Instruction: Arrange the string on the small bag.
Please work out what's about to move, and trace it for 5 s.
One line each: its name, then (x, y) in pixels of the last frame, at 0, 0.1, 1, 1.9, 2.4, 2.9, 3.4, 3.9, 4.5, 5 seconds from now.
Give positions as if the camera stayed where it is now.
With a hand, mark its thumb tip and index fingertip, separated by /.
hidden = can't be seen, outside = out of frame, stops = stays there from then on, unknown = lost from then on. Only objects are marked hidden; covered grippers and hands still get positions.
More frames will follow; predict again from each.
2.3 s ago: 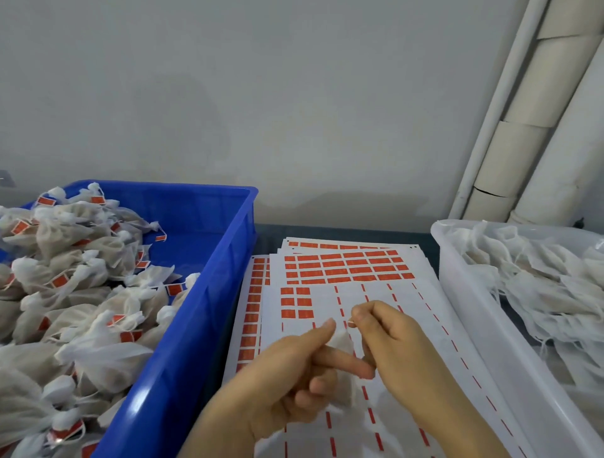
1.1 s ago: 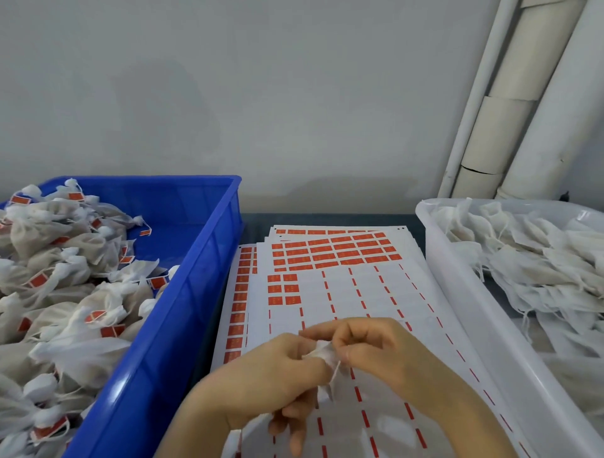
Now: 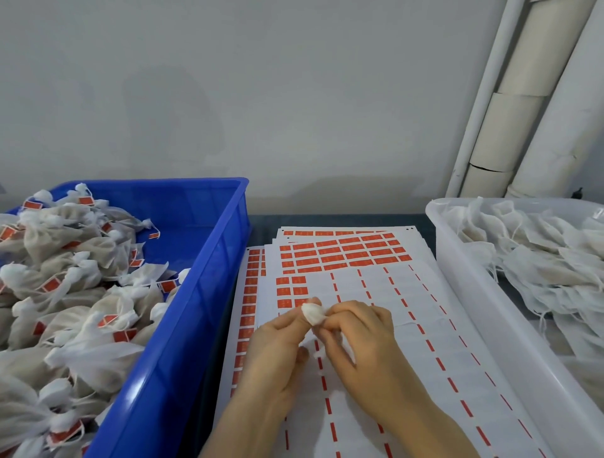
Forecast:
small white drawstring bag: (312, 323) (319, 326) (340, 344) (352, 359) (350, 360) (340, 355) (340, 344) (333, 369) (336, 402) hidden
left hand: (324, 300)/(325, 298) (327, 300)/(331, 288) (332, 309)/(339, 314) (346, 315)/(357, 325) (372, 339)/(363, 319) (356, 315)/(360, 309) (355, 319)/(353, 295) (337, 321)/(343, 332) (337, 339)/(339, 319) (238, 281)/(248, 282)
right hand: (310, 336)/(312, 330) (320, 324)/(313, 325) (343, 310)/(347, 315) (360, 323)/(361, 333) (373, 298)/(356, 307) (380, 297)/(369, 301) (386, 292)/(386, 301) (381, 284)/(371, 302) (364, 294)/(361, 277) (296, 346)/(320, 297)

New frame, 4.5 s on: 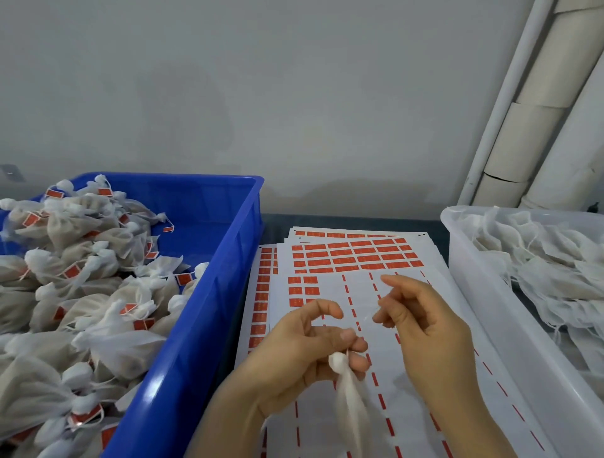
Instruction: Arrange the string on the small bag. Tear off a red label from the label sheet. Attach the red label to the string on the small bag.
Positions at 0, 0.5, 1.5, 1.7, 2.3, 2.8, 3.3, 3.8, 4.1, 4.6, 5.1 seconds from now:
small white drawstring bag: (351, 401) hidden hidden hidden hidden hidden (260, 329) (324, 358) (331, 369) (342, 375) (343, 367)
red label: (303, 302) (303, 302) (321, 277) (314, 275) (322, 288) (348, 288) (391, 273) (371, 253) (366, 244) (395, 239) (406, 267)
white sheet with red labels: (389, 365) (389, 365) (383, 350) (380, 347) (378, 352) (378, 352) (381, 360) stops
left hand: (354, 339)/(354, 320) (253, 277)/(264, 279) (299, 275)/(302, 282) (301, 273)/(304, 281) (309, 282)/(312, 290) (302, 277)/(306, 283) (253, 251)/(268, 246) (326, 277)/(332, 257) (356, 300)/(351, 280) (368, 297)/(374, 297) (359, 288)/(367, 292)
right hand: (381, 296)/(379, 280) (308, 345)/(333, 298) (328, 287)/(327, 273) (308, 281)/(311, 268) (321, 286)/(319, 285) (361, 285)/(358, 292) (394, 278)/(390, 280) (368, 262)/(383, 247) (357, 284)/(390, 226) (373, 275)/(431, 222) (417, 263)/(412, 256)

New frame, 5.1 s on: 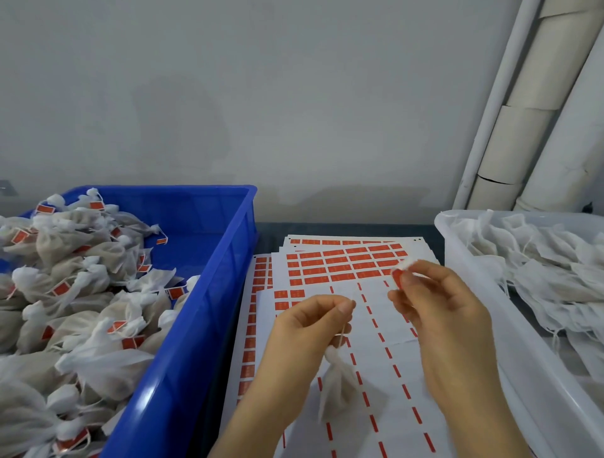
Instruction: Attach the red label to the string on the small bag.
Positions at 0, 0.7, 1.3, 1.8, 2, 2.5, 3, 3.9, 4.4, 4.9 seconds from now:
small white drawstring bag: (337, 382) (337, 378) (346, 380) (346, 381) (344, 382) (340, 377) (340, 366) stops
red label: (398, 278) (343, 307) (345, 305) (347, 305) (348, 302) (334, 299) (342, 295) (344, 297) (347, 296) (349, 295)
left hand: (352, 299)/(360, 303) (338, 299)/(352, 298) (342, 301)/(358, 298) (343, 302)/(360, 301) (365, 318)/(367, 301) (349, 303)/(329, 273) (351, 305)/(340, 303) (341, 301)/(345, 290) (337, 293)/(344, 289) (338, 295)/(347, 290)
right hand: (409, 273)/(404, 265) (348, 299)/(355, 296) (349, 296)/(357, 292) (348, 296)/(358, 294) (356, 292)/(363, 292) (349, 293)/(350, 294) (358, 288)/(356, 297) (347, 294)/(344, 292) (347, 296)/(373, 270) (351, 293)/(382, 281)

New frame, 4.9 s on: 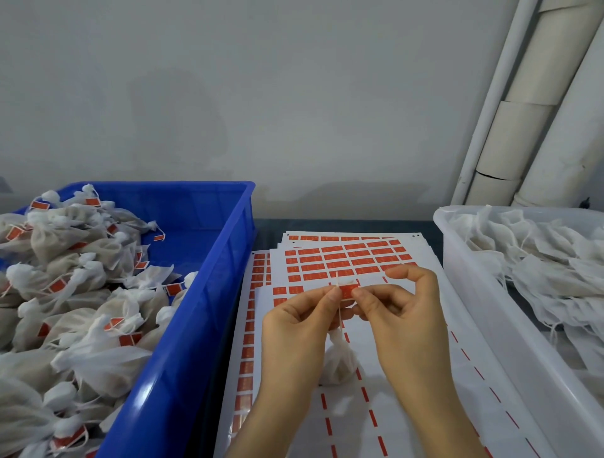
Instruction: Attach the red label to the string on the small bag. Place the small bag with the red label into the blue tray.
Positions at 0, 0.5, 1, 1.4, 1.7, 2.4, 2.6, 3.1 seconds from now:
small white drawstring bag: (338, 361) (339, 360) (342, 361) (339, 364) (336, 361) (346, 344) (310, 292) (145, 243)
left hand: (338, 291)/(347, 286) (339, 290)/(349, 288) (338, 289)/(344, 292) (340, 292)/(349, 288) (334, 292)/(340, 289) (349, 316)/(344, 305) (336, 270)/(320, 246) (143, 227)/(136, 215)
right hand: (350, 289)/(382, 276) (370, 282)/(368, 271) (348, 291)/(349, 291) (348, 290)/(351, 294) (347, 296)/(346, 284) (400, 278)/(391, 275) (386, 284)/(379, 286) (372, 303)/(363, 296)

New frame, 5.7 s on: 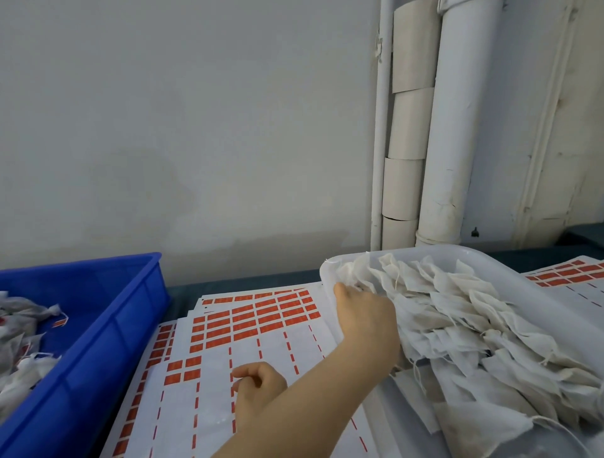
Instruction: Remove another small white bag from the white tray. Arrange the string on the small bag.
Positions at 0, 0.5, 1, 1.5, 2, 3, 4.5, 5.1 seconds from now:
small white drawstring bag: hidden (363, 281) (191, 410) (180, 412) (183, 412) (198, 421) (184, 404) (175, 449)

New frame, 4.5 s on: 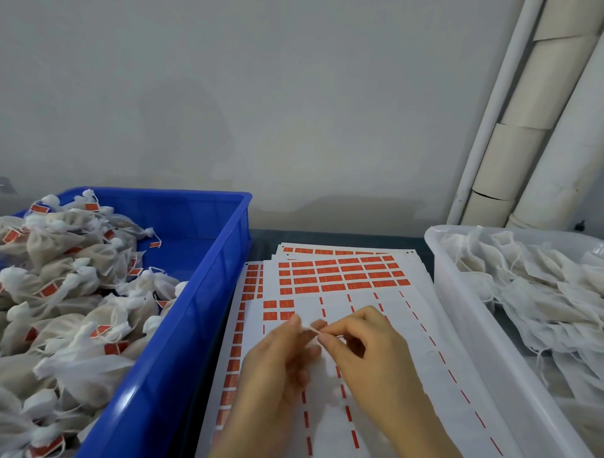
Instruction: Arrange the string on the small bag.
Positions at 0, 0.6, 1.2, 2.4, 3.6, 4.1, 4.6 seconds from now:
small white drawstring bag: (309, 342) (306, 380) (305, 374) (291, 341) (317, 360) (317, 364) (307, 356)
left hand: (302, 312)/(310, 317) (322, 330)/(335, 350) (322, 375)/(323, 367) (282, 334)/(288, 349) (311, 326)/(322, 333) (322, 339)/(334, 336) (311, 326)/(315, 314)
right hand: (314, 327)/(320, 327) (298, 354)/(304, 358) (302, 378)/(316, 389) (286, 361)/(289, 362) (322, 321)/(326, 329) (315, 330)/(320, 333) (300, 343)/(297, 346)

